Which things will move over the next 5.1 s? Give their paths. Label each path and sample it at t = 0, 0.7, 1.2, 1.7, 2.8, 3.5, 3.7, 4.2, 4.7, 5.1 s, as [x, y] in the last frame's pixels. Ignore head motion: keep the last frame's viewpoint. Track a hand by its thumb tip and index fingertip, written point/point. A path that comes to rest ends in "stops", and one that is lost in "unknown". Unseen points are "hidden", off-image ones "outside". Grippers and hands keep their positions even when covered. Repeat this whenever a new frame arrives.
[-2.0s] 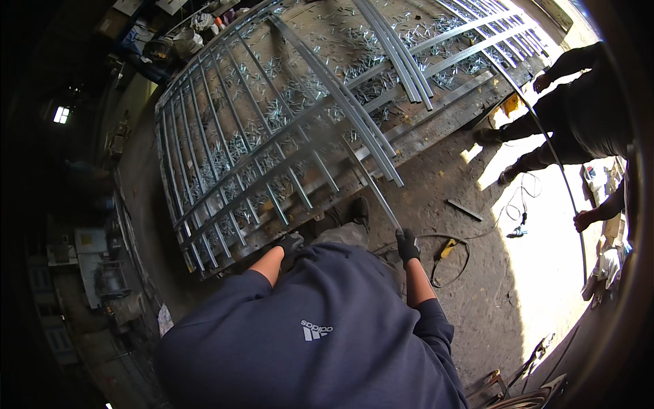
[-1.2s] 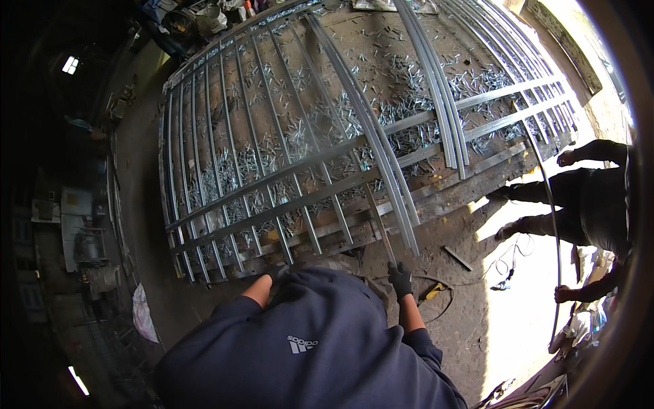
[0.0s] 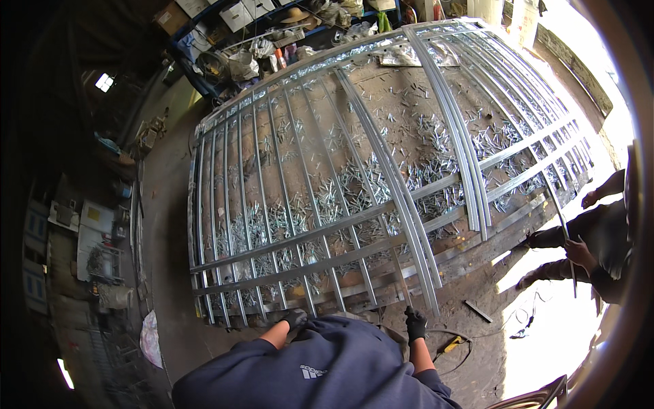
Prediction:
long galvanized metal bar: [386, 178] [386, 178] [413, 172] [401, 179] [436, 334] [436, 316] [433, 315] [434, 303] [424, 261] [401, 197]
left hand: [308, 313]/[307, 318] [312, 312]/[313, 317] [311, 310]/[312, 314] [331, 325]/[331, 320] [428, 275]/[434, 282] [407, 287]/[407, 289] [376, 310]/[376, 312] [360, 343]/[359, 339] [350, 324]/[347, 320] [344, 307]/[343, 309]
right hand: [408, 305]/[405, 313] [425, 301]/[423, 293] [474, 273]/[468, 272] [451, 284]/[449, 288] outside [450, 401]/[446, 405] [448, 397]/[445, 402] [452, 383]/[448, 387] [451, 364]/[446, 371] [442, 300]/[443, 294]

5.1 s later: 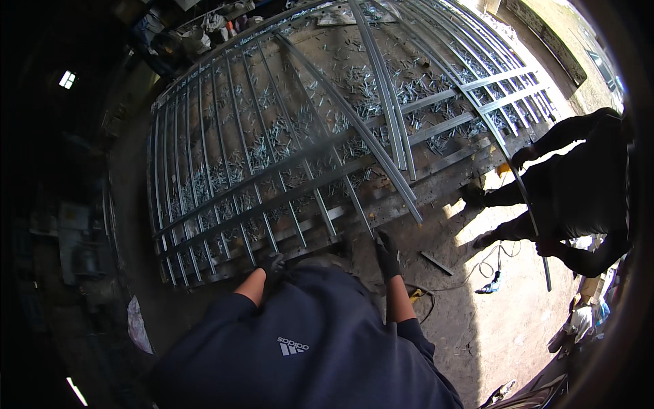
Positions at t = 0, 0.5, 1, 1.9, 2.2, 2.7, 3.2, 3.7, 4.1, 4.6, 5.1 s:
long galvanized metal bar: [329, 143] [328, 140] [321, 124] stops
long galvanized metal bar: [353, 120] [353, 120] [353, 120] [344, 116] [353, 115] [385, 104] [380, 141] [406, 236] [403, 256] [402, 269] [403, 252]
long galvanized metal bar: [357, 117] [357, 117] [357, 117] [346, 109] [355, 108] [392, 98] [401, 114] stops
left hand: [283, 254]/[284, 257] [284, 278]/[284, 276] [280, 269]/[278, 272] [276, 264]/[279, 263] [274, 262]/[278, 265] [272, 259]/[274, 259] [334, 244]/[337, 243] [394, 221]/[401, 224] [381, 195]/[393, 201] [379, 190]/[386, 193] [380, 208]/[384, 213]
right hand: [376, 243]/[379, 237] [376, 250]/[373, 254] [370, 233]/[367, 243] [381, 212]/[394, 212] [371, 208]/[382, 211] [427, 183]/[444, 182] [430, 251]/[425, 254] [447, 363]/[444, 365] [430, 357]/[427, 362] [424, 377]/[420, 382] [435, 354]/[432, 359]

